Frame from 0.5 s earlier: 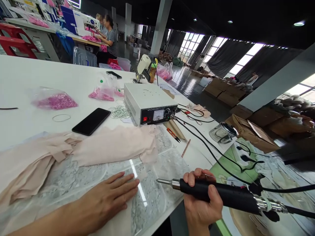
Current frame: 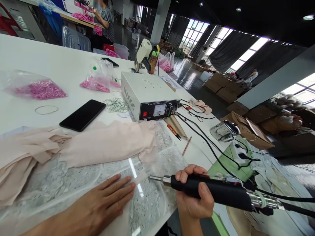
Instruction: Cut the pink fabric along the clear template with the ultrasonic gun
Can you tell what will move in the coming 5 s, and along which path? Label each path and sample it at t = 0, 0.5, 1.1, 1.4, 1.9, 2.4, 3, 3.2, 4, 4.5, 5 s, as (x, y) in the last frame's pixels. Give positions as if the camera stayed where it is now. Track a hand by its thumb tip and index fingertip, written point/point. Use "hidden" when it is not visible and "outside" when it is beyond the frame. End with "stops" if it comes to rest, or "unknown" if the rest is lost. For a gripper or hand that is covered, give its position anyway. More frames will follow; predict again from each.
black ultrasonic cutting gun: (213, 190) (211, 188) (209, 187) (209, 187) (207, 186) (207, 186) (208, 186) (208, 186) (209, 187) stops
left hand: (117, 206)/(140, 197) (112, 204)/(138, 196) stops
right hand: (201, 182)/(195, 173) (200, 181)/(195, 172) (198, 179)/(192, 172) (196, 179)/(191, 172) (194, 178)/(190, 172) (196, 180)/(191, 172) (197, 180)/(191, 171) (196, 180)/(191, 171) (198, 181)/(192, 173) stops

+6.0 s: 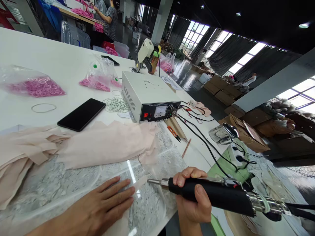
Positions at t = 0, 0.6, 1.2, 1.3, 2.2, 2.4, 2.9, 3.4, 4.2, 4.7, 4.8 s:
black ultrasonic cutting gun: (211, 193) (211, 192) (206, 188) (206, 188) (198, 190) (197, 190) (203, 198) (201, 201) (220, 203) (233, 217) (238, 226)
pale pink fabric piece: (82, 226) (82, 226) (82, 226) (82, 226) (82, 226) (82, 226) (82, 226) (82, 226) outside outside outside
right hand: (199, 186)/(193, 179) (198, 183)/(193, 177) (192, 179)/(189, 174) (192, 179)/(189, 174) (182, 181)/(179, 178) (183, 181)/(179, 179) (188, 189)/(182, 184) (185, 191)/(180, 188) (197, 191)/(193, 186) (208, 206)/(202, 198) (214, 214)/(205, 202)

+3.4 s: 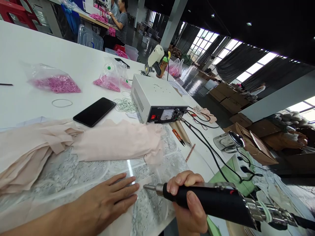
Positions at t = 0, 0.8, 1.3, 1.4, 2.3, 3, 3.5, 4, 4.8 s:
black ultrasonic cutting gun: (208, 201) (225, 206) (238, 221) (243, 229) outside outside outside outside outside
pale pink fabric piece: (81, 222) (52, 224) (29, 225) (27, 227) (41, 233) (68, 232) (67, 231) (67, 231) (82, 227)
right hand: (192, 191)/(187, 188) (203, 193)/(199, 187) (213, 208)/(207, 200) (220, 215)/(210, 203) (226, 229)/(217, 216) outside/(227, 231) outside/(227, 234) outside outside

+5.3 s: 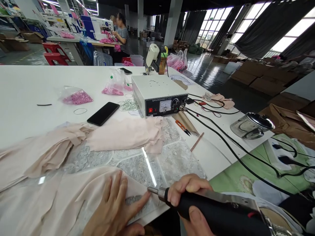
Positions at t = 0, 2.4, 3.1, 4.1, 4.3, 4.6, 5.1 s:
black ultrasonic cutting gun: hidden (169, 186) (158, 181) (154, 179) stops
pale pink fabric piece: (71, 200) (56, 202) (41, 208) stops
left hand: (135, 222)/(153, 193) (146, 219)/(150, 192) (144, 200)/(149, 189) (144, 203)/(148, 189) (145, 204)/(148, 189) (148, 210)/(147, 188) (149, 216)/(148, 189)

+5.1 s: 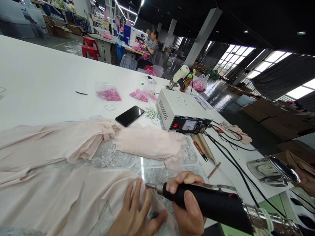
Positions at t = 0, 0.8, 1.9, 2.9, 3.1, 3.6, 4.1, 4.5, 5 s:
black ultrasonic cutting gun: (207, 203) (231, 220) hidden outside outside outside outside outside outside
pale pink fabric piece: (83, 195) (83, 195) (84, 211) (130, 196) (129, 194) (129, 194) (134, 200) stops
left hand: outside/(171, 207) outside/(167, 206) (137, 184)/(143, 174) (154, 198)/(164, 199) (153, 197)/(161, 198) (155, 197)/(159, 202) (159, 202)/(170, 218) (156, 203)/(167, 213) (155, 201)/(166, 209)
right hand: (190, 189)/(185, 184) (211, 203)/(206, 195) unknown

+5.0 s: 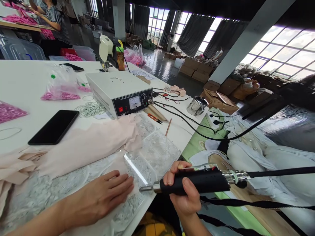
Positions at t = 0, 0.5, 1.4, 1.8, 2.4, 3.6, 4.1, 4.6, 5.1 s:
black ultrasonic cutting gun: (195, 182) (195, 184) (196, 187) (198, 185) (199, 184) (197, 186) (196, 191) (201, 192) (203, 194)
pale pink fabric piece: (89, 218) (87, 221) (86, 227) (98, 208) (99, 203) stops
left hand: (122, 195)/(137, 190) (124, 197)/(136, 194) (121, 201)/(137, 193) (110, 196)/(138, 192) (106, 193)/(138, 193) (111, 192)/(138, 193) (113, 191)/(138, 193) (110, 191)/(138, 193) (109, 195)/(138, 195)
right hand: (186, 178)/(180, 169) (186, 178)/(180, 171) (187, 183)/(181, 173) (188, 182)/(182, 172) (189, 182)/(183, 173) (182, 184)/(178, 178) (178, 187)/(175, 182) (180, 189)/(177, 180) (181, 190)/(178, 180)

